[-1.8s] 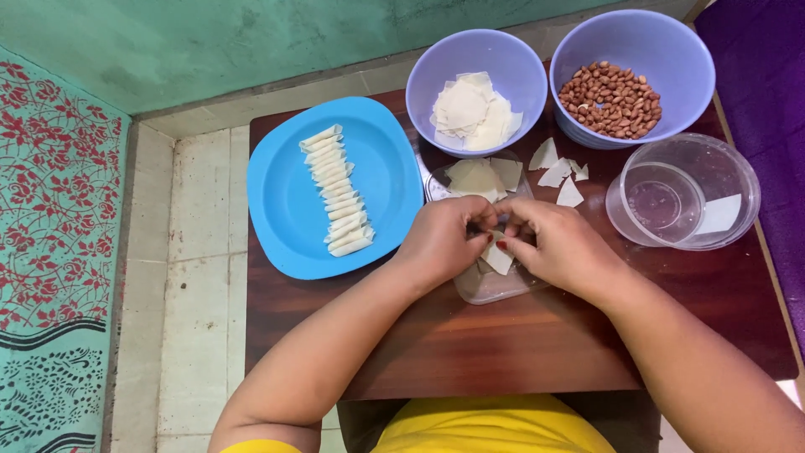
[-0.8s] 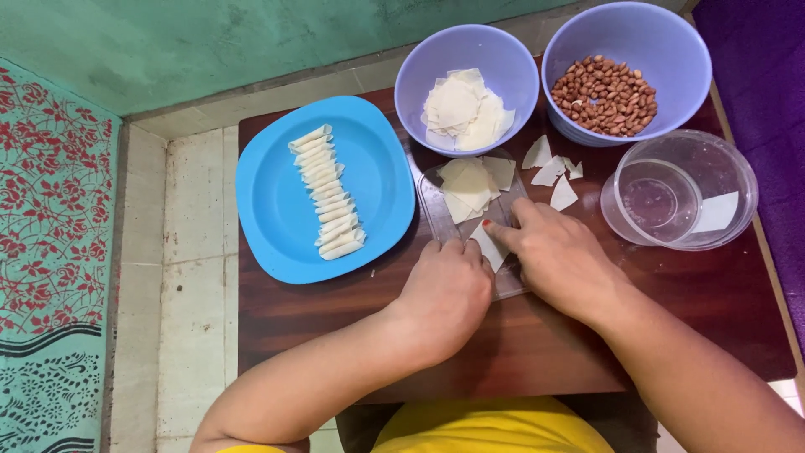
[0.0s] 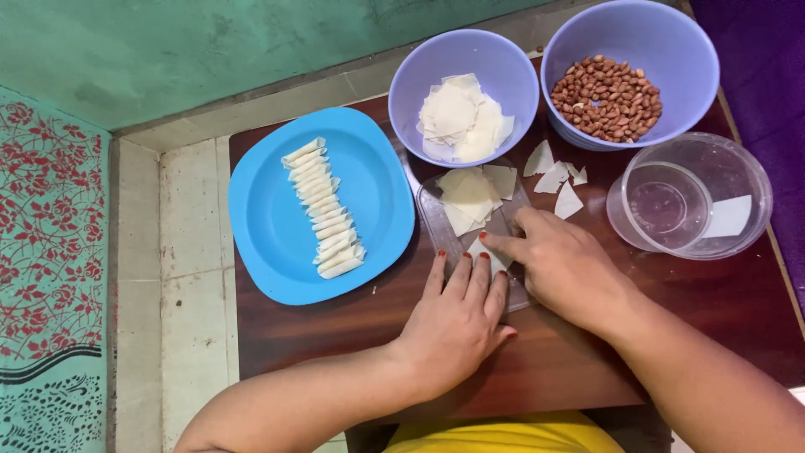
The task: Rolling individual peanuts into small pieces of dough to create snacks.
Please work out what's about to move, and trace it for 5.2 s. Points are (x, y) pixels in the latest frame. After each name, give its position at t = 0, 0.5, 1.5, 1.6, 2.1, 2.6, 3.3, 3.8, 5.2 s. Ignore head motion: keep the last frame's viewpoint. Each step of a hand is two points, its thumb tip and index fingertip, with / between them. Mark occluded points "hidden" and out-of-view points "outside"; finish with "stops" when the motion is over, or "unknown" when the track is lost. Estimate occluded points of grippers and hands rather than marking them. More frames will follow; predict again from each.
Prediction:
reddish-brown peanut: hidden hidden hidden hidden hidden hidden (516, 255) (494, 271) hidden
left hand: (516, 329)/(500, 270) (508, 340)/(495, 282) (512, 340)/(500, 282) (513, 337)/(502, 280) (500, 318)/(494, 276) (500, 318)/(494, 276) (490, 294)/(483, 261) (490, 283)/(487, 268) (494, 279)/(489, 271)
right hand: (519, 255)/(487, 237) (538, 248)/(488, 223) (549, 245)/(518, 224) (597, 247)/(568, 224) (643, 91)/(621, 95) (603, 103)/(602, 103) (516, 265)/(515, 258) (504, 274)/(517, 277) (511, 283)/(509, 276)

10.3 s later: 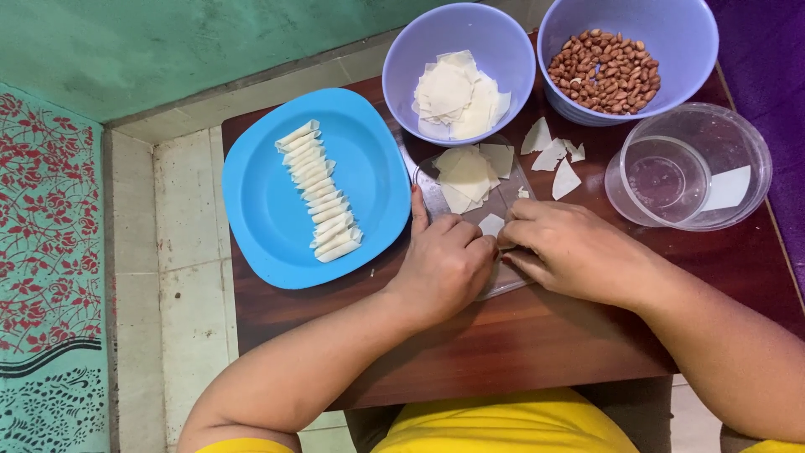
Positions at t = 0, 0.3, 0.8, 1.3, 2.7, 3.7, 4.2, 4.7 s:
left hand: (490, 251)/(490, 244) (488, 248)/(487, 240) (487, 247)/(488, 240) (487, 240)/(485, 234) (489, 236)/(486, 230) (490, 236)/(488, 231) (490, 231)/(486, 227) (491, 236)/(494, 234)
right hand: (510, 259)/(518, 250) (509, 254)/(515, 247) (507, 247)/(512, 246) (506, 245)/(512, 242) (506, 238)/(509, 234) (511, 238)/(513, 238) (506, 232)/(510, 232) (502, 232)/(501, 229)

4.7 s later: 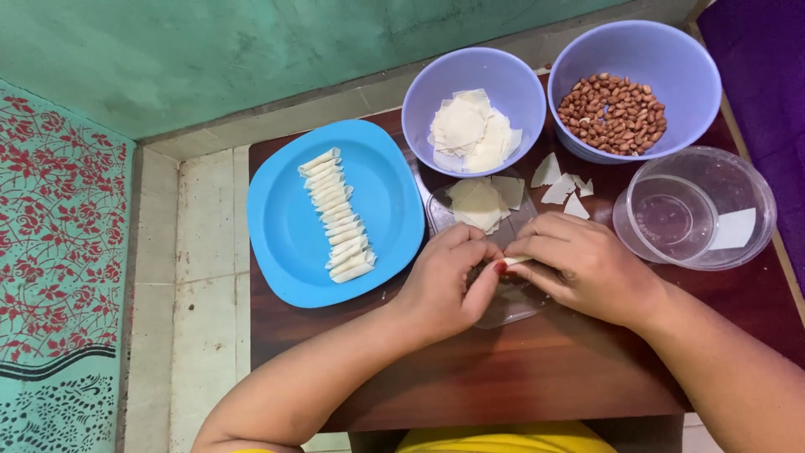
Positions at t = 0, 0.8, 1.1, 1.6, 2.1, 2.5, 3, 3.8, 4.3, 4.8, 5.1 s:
small square dough wrapper: (514, 260) (530, 264) (525, 261) (523, 262) (370, 216) (349, 231) (353, 236) (352, 233) (357, 233) (349, 235) (344, 236)
small square dough wrapper: hidden hidden hidden hidden hidden hidden hidden hidden hidden (487, 212) (482, 247)
left hand: (499, 267)/(502, 265) (505, 276)/(515, 268) (506, 273)/(512, 263) (505, 278)/(505, 271) (357, 225)/(363, 222) (340, 235)/(342, 233) (346, 243)/(347, 243) (337, 238)/(348, 236) (353, 244)/(356, 236) (389, 242)/(387, 242) (430, 262)/(434, 240)
right hand: (511, 264)/(510, 260) (509, 276)/(513, 274) (510, 283)/(511, 262) (514, 272)/(510, 266) (512, 276)/(502, 254) (506, 277)/(501, 267) (504, 274)/(502, 269) (520, 231)/(516, 225) (526, 245)/(498, 231) (530, 246)/(493, 223) (513, 265)/(499, 247)

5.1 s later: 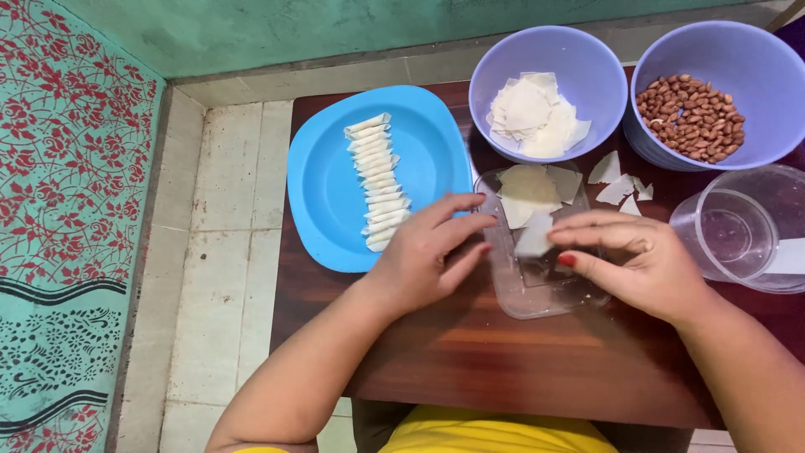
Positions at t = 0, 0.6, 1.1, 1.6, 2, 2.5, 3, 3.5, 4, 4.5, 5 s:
small square dough wrapper: (535, 235) (529, 287) (544, 250) (546, 247) (536, 250) (537, 253) (545, 256) (545, 256) (545, 256) (536, 253) (532, 245)
left hand: (485, 243)/(494, 220) (520, 288)/(520, 273) (513, 275)/(522, 275) (531, 324)/(545, 275) (534, 323)/(539, 266) (531, 320)/(536, 269) (532, 317)/(538, 273) (528, 318)/(537, 274) (529, 318)/(535, 279) (528, 312)/(534, 284) (525, 303)/(517, 283)
right hand: (565, 259)/(553, 238) (538, 290)/(535, 279) (573, 256)/(551, 246) (593, 255)/(557, 246) (590, 269)/(557, 270) (589, 264)/(559, 266) (762, 116)/(743, 110) (674, 115)/(644, 110) (688, 111)/(678, 102) (550, 270)/(558, 276) (552, 266)/(549, 275)

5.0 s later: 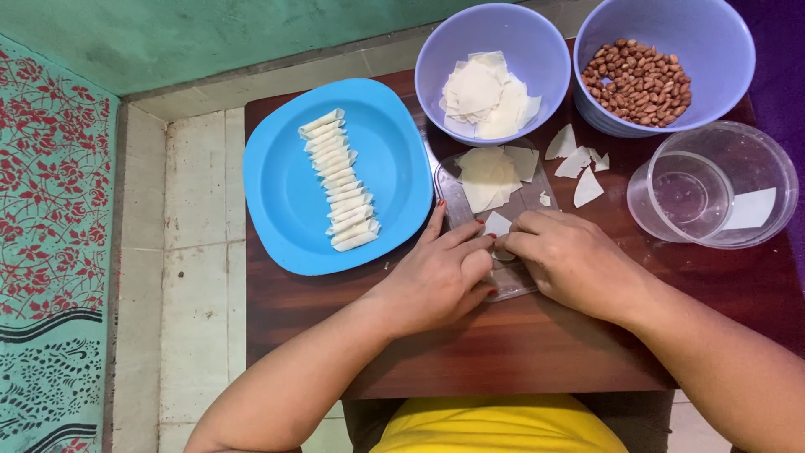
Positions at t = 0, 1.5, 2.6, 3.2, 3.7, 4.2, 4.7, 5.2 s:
left hand: (496, 287)/(485, 268) (490, 275)/(490, 261) (490, 272)/(499, 251) (490, 270)/(500, 245) (495, 268)/(502, 252) (505, 254)/(502, 247) (506, 256)/(505, 251) (511, 259)/(506, 254)

